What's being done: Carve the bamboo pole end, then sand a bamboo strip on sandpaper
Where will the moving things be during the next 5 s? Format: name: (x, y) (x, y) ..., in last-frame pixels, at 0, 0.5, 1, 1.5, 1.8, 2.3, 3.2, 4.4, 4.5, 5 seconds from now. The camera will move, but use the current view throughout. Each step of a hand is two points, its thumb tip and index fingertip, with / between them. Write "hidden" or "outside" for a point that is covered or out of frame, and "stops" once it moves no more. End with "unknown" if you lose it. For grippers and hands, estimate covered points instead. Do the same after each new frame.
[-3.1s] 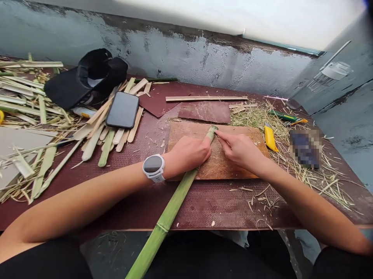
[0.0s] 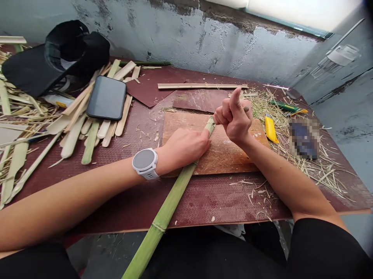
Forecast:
long green split bamboo pole: (168, 208) (169, 209) (168, 210) (168, 210) (168, 209) (168, 210) (169, 207) (173, 198) stops
wood-handled carving knife: (231, 117) (231, 115) (225, 123) (227, 120) (230, 114) (225, 127) (224, 132) (231, 134) (231, 134) (226, 134)
left hand: (209, 141)/(202, 138) (208, 141)/(202, 138) (208, 141)/(202, 138) (209, 141)/(203, 138) (209, 140)/(204, 136) (209, 141)/(205, 134) (210, 142)/(205, 131) (210, 143)/(205, 135) stops
right hand: (239, 84)/(232, 117) (241, 80)/(219, 112) (223, 100)/(207, 124) (234, 88)/(219, 118) (231, 93)/(209, 119) (216, 100)/(202, 119) (228, 136)/(227, 135) (228, 133)/(222, 128) (228, 133)/(221, 128) (227, 139)/(222, 127)

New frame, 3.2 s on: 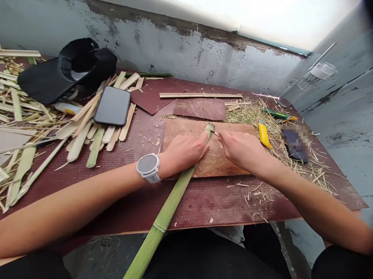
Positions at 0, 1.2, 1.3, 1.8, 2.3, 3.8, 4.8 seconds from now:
long green split bamboo pole: (169, 209) (173, 200) (173, 200) (173, 199) (171, 203) (170, 205) (169, 206)
right hand: (224, 141)/(223, 140) (224, 138)/(218, 133) (224, 138)/(218, 133) (224, 144)/(219, 133) (224, 148)/(218, 134) (225, 148)/(218, 133) (215, 147)/(217, 133)

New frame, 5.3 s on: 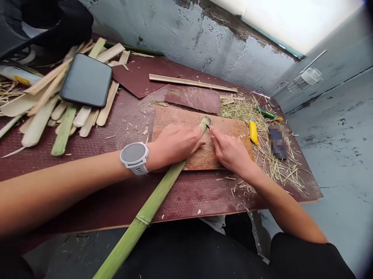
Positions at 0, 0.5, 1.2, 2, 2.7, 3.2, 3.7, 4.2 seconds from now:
long green split bamboo pole: (156, 200) (159, 197) (166, 194) (146, 192) (143, 188) stops
wood-handled carving knife: (214, 136) (217, 131) (231, 134) (214, 134) (211, 132) stops
left hand: (203, 143)/(196, 132) (204, 137)/(203, 125) (216, 134)/(211, 137) (197, 136)/(191, 141) (195, 135)/(189, 137) stops
right hand: (213, 139)/(210, 128) (217, 134)/(213, 121) (227, 133)/(222, 127) (214, 136)/(210, 126) (213, 136)/(207, 126) (211, 138)/(206, 131) (212, 133)/(207, 127) (212, 137)/(206, 130)

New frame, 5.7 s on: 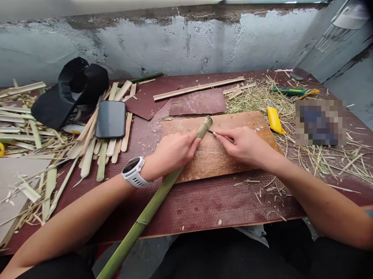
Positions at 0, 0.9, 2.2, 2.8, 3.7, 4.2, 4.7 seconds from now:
long green split bamboo pole: (156, 201) (157, 200) (166, 200) (161, 193) (186, 182) (186, 182) (165, 191)
wood-handled carving knife: (223, 137) (223, 135) (236, 141) (239, 137) (233, 135) stops
left hand: (199, 141)/(195, 142) (199, 141)/(195, 144) (213, 141)/(212, 147) (209, 141)/(209, 147) (221, 165)/(224, 168) (221, 164)/(223, 166) (211, 120)/(212, 127)
right hand: (220, 136)/(213, 135) (220, 135)/(213, 130) (236, 143)/(228, 134) (241, 139)/(234, 136) (237, 148)/(233, 146) (235, 148)/(235, 146) (219, 160)/(214, 150)

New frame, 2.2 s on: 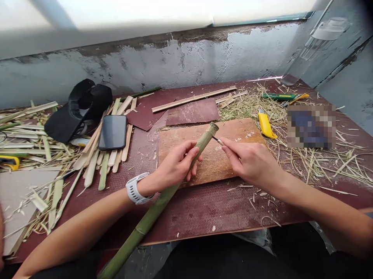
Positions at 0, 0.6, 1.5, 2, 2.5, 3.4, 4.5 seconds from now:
long green split bamboo pole: (159, 206) (155, 200) (178, 189) (178, 189) (159, 198) (238, 155) (266, 154)
wood-handled carving knife: (226, 147) (230, 142) (222, 155) stops
left hand: (203, 149)/(203, 154) (199, 149)/(200, 154) (211, 171)/(214, 174) (211, 170)/(214, 172) (200, 130)/(201, 136) (172, 127)/(171, 132) (196, 165)/(189, 169)
right hand: (225, 150)/(219, 141) (230, 145)/(226, 143) (224, 155)/(222, 152) (223, 155)/(225, 152) (207, 167)/(205, 157) unknown

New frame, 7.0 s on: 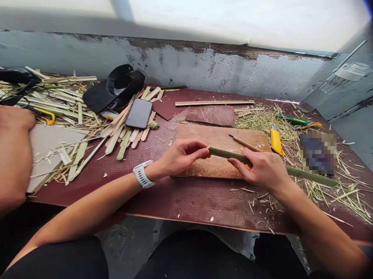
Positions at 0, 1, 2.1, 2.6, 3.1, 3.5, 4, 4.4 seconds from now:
long green split bamboo pole: (269, 165) (274, 176) (321, 172) (314, 165) (325, 164) (320, 174) (287, 127) (279, 100)
worn rectangular sandpaper sheet: (210, 115) (210, 115) (210, 115) (217, 114) (226, 143) (225, 155) stops
left hand: (209, 152)/(210, 152) (214, 156)/(214, 154) (203, 133)/(203, 129) (206, 122)/(204, 123) (214, 155)/(218, 153) (229, 156)/(233, 137) (210, 128)/(205, 135) (211, 128)/(208, 133)
right hand: (230, 160)/(244, 162) (230, 165)/(240, 174) (276, 136)/(284, 141) (260, 138)/(272, 142) (276, 134)/(279, 140) (253, 152)/(262, 166) (278, 125)/(280, 124) (263, 121)/(267, 134)

